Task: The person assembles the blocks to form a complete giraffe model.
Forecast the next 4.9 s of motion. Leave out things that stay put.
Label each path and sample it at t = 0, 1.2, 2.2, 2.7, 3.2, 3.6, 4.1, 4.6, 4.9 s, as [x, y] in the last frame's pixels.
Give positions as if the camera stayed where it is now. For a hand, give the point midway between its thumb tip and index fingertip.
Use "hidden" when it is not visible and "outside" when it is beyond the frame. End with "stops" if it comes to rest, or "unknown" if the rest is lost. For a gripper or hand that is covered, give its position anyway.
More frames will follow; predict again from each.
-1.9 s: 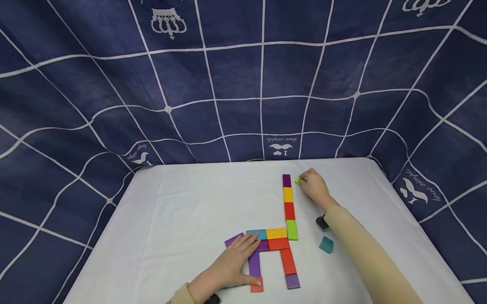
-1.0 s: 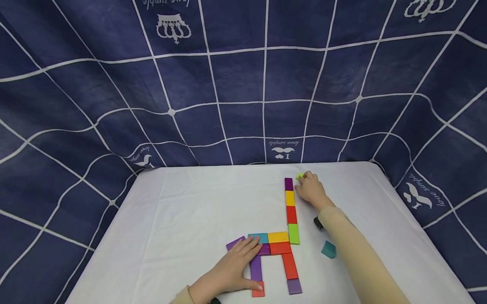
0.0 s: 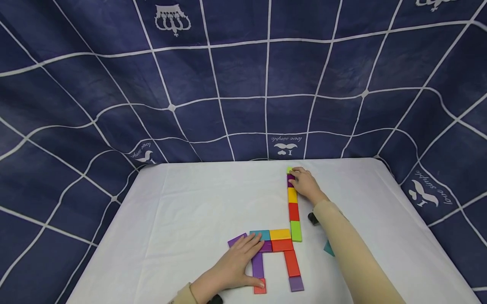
teal triangular block: [329, 248] [329, 248] [329, 248] [330, 249] [318, 210] [312, 205] [311, 203] [306, 198] [307, 188]
right hand: [289, 177] [288, 178] [309, 225] [329, 255] [314, 212] [313, 201] [315, 202] [306, 197] [307, 188]

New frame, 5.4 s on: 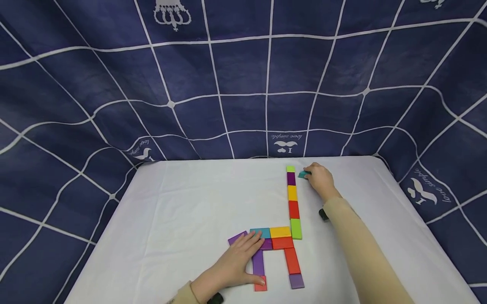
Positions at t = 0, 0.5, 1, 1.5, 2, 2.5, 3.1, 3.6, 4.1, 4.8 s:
right hand: [305, 173] [303, 171] [308, 168] [308, 169] [305, 168] [305, 168] [297, 166] [287, 174] [290, 171] [300, 171]

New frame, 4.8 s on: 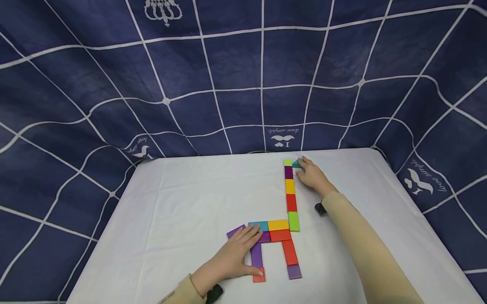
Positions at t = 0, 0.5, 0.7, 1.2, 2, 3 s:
right hand: [297, 165] [292, 179] [286, 210] [286, 259] unknown

